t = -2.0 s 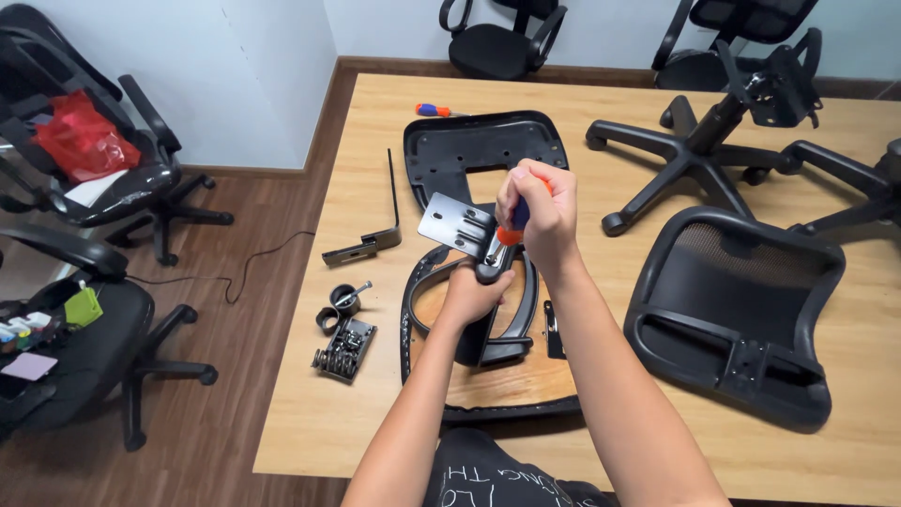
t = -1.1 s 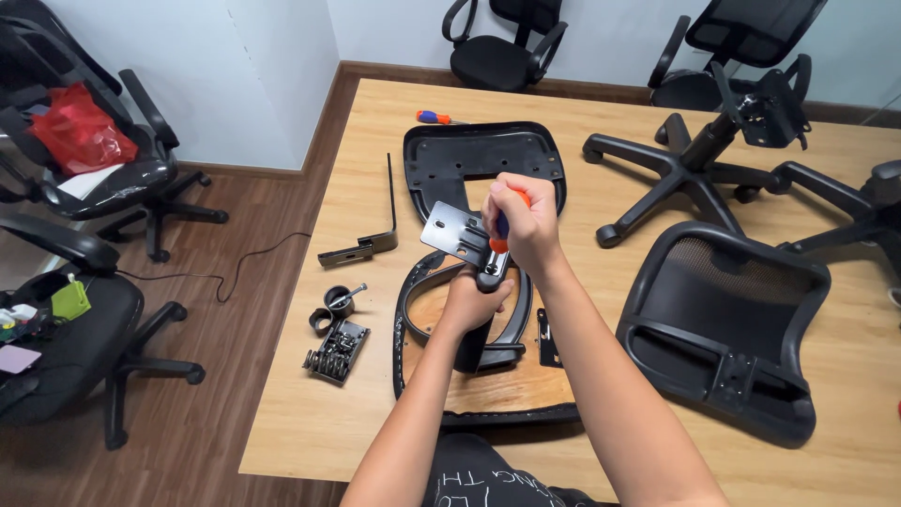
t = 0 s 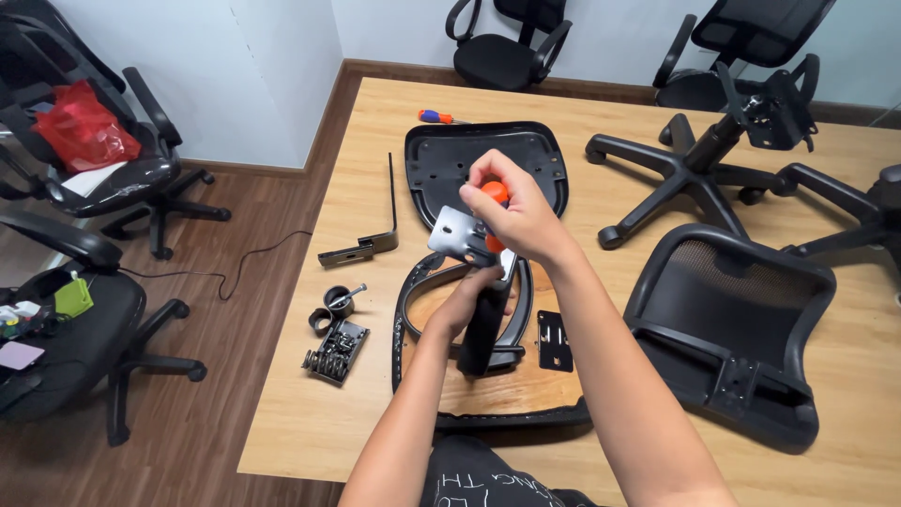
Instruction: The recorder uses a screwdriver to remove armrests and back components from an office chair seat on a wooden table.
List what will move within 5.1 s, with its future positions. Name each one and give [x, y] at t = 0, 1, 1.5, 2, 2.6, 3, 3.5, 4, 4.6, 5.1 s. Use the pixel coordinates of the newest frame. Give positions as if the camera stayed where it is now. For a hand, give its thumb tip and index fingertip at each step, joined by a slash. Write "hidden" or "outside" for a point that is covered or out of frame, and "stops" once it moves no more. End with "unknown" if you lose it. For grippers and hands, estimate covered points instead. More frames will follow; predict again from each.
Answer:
left hand: [508, 277]/[502, 274] [487, 247]/[509, 263] [489, 242]/[507, 263] [492, 245]/[512, 271] [492, 241]/[509, 260] [495, 241]/[514, 258] [494, 244]/[515, 263] [492, 243]/[511, 259] [493, 245]/[514, 277] [492, 244]/[513, 266]
right hand: [463, 195]/[477, 191] [480, 250]/[472, 220] [483, 244]/[479, 215] [476, 247]/[477, 216] [477, 229]/[473, 198] [480, 231]/[481, 207] [493, 230]/[483, 188] [505, 230]/[486, 206] [486, 232]/[477, 203] [480, 238]/[487, 207]

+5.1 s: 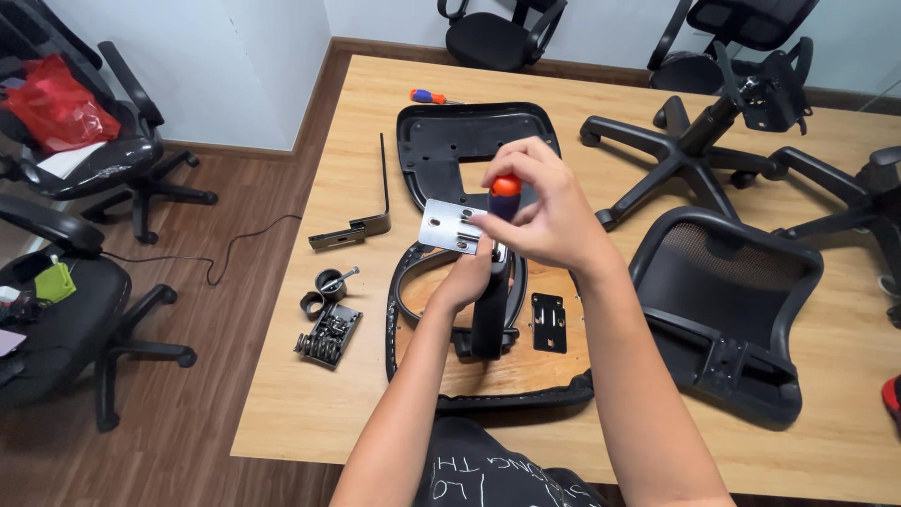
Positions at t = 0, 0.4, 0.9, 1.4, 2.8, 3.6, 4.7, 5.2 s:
orange and blue screwdriver: [503, 208] [498, 209] [499, 210] [499, 205] [506, 200] [528, 187] [512, 245] [524, 237]
right hand: [476, 220]/[483, 187] [491, 210]/[480, 179] [487, 210]/[484, 185] [496, 205]/[484, 171] [504, 202]/[491, 167] [506, 195]/[516, 162] [487, 264]/[499, 237] [497, 248]/[501, 234]

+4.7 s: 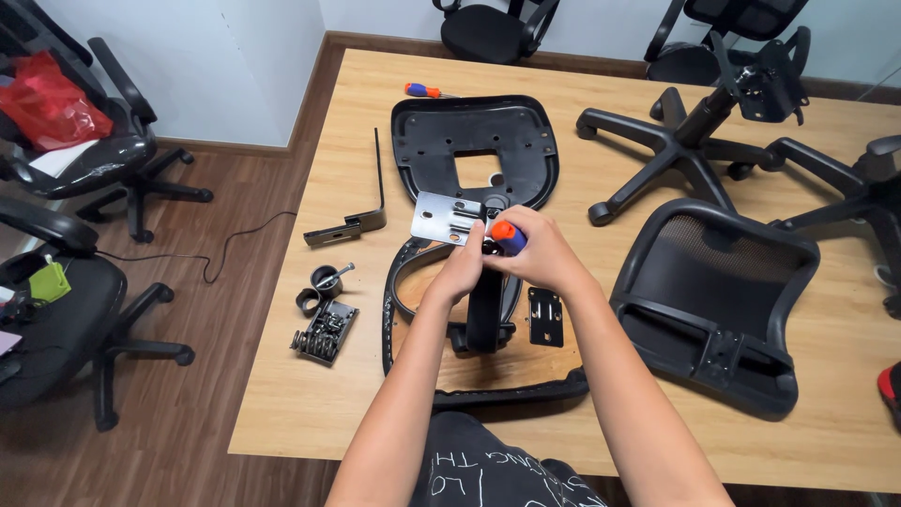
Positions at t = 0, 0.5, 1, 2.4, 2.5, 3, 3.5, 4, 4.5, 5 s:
orange and blue screwdriver: [510, 239] [522, 231] [569, 265] [417, 284] [401, 293] [374, 313] [365, 275] [442, 160] [485, 170] [466, 174]
black armrest with metal plate: [484, 277] [484, 279] [485, 276] [305, 280] [286, 297] [197, 336] [226, 323] [371, 280] [443, 277] [445, 276]
small black screw: [493, 213] [492, 214] [491, 216] [286, 232] [264, 250] [183, 285] [224, 269] [382, 223] [466, 227] [452, 221]
left hand: [477, 223]/[499, 246] [475, 225]/[499, 240] [475, 222]/[502, 251] [260, 259]/[320, 265] [237, 275]/[294, 273] [160, 309]/[172, 283] [203, 288]/[235, 282] [383, 242]/[392, 270] [461, 241]/[461, 271] [465, 238]/[464, 266]
right hand: [485, 258]/[497, 231] [494, 243]/[499, 228] [549, 275]/[551, 265] [391, 288]/[391, 271] [375, 299]/[377, 283] [354, 322]/[359, 308] [337, 260]/[345, 263] [470, 102]/[444, 137] [504, 117]/[485, 143] [472, 125]/[458, 150]

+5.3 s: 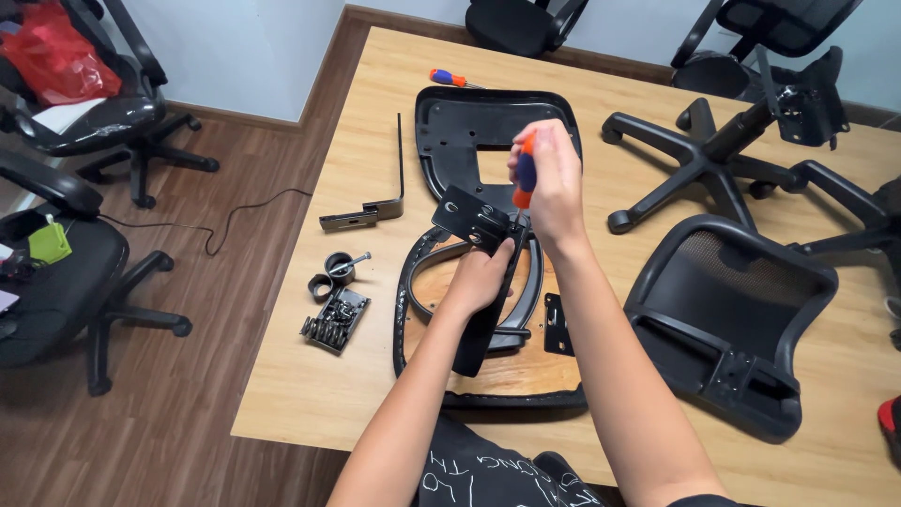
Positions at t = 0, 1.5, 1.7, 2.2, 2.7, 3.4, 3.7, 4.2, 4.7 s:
orange and blue screwdriver: [525, 183] [538, 172] [543, 171] [547, 166] stops
right hand: [542, 129]/[522, 145] [535, 149]/[532, 123] [542, 144]/[550, 132] [548, 146]/[556, 118] [549, 146]/[543, 124] [533, 160]/[541, 130] [553, 157]/[552, 112] [553, 155]/[545, 122] [556, 147]/[551, 119]

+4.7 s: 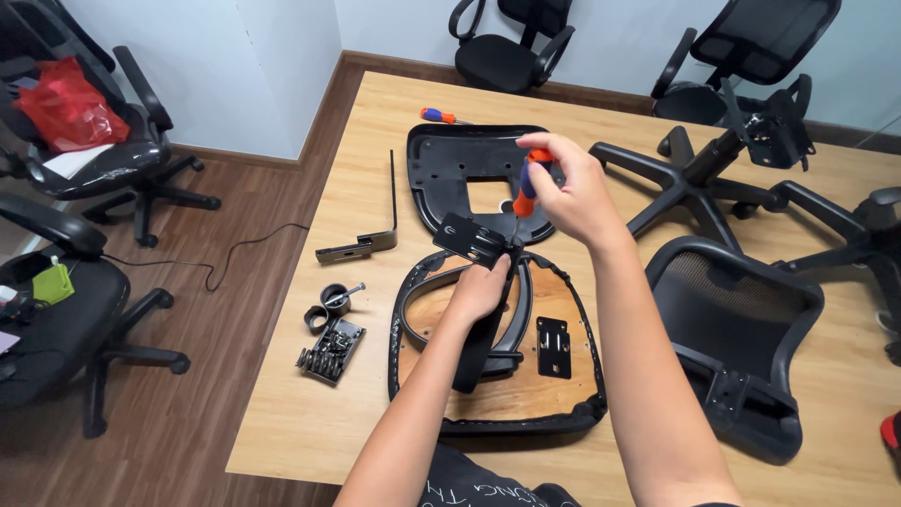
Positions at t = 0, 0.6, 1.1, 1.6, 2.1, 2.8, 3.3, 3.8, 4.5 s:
right hand: [530, 169]/[524, 144] [518, 173]/[519, 145] [510, 183]/[526, 148] [517, 177]/[538, 147] [509, 186]/[532, 152] [524, 179]/[535, 137] [529, 180]/[539, 128] [523, 181]/[538, 131] [538, 184]/[547, 140]

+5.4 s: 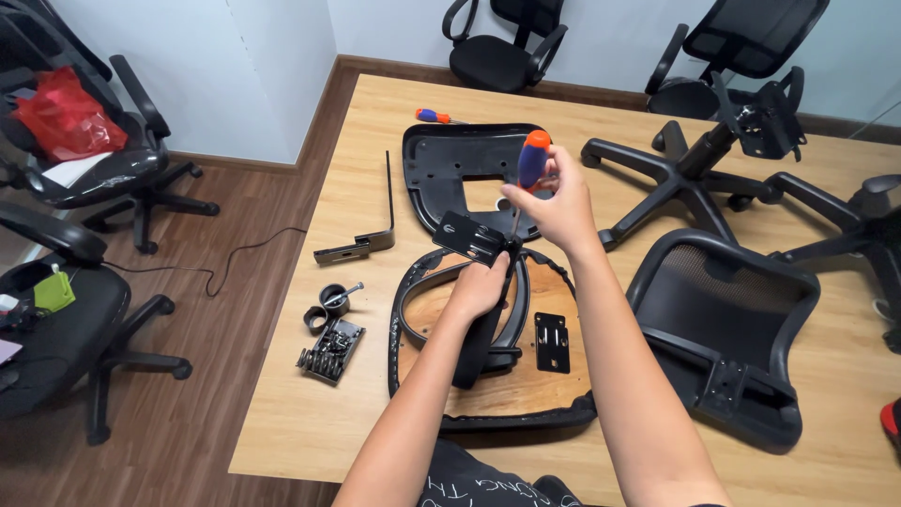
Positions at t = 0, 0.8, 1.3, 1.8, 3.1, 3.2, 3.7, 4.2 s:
orange and blue screwdriver: [529, 172] [562, 173] [526, 225] [540, 209] [378, 324] [376, 329] [385, 344] [380, 361]
black armrest with metal plate: [483, 293] [482, 292] [481, 292] [475, 294] [222, 364] [212, 367] [218, 342] [234, 330]
left hand: [505, 251]/[503, 284] [503, 252]/[501, 286] [502, 252]/[503, 279] [496, 251]/[499, 274] [222, 323]/[247, 341] [213, 325]/[237, 346] [221, 302]/[245, 315] [240, 292]/[263, 303]
right hand: [506, 189]/[528, 156] [526, 187]/[541, 158] [501, 246]/[518, 239] [511, 228]/[511, 215] [358, 335]/[364, 335] [358, 341]/[367, 341] [379, 346]/[380, 344] [372, 363]/[395, 333]

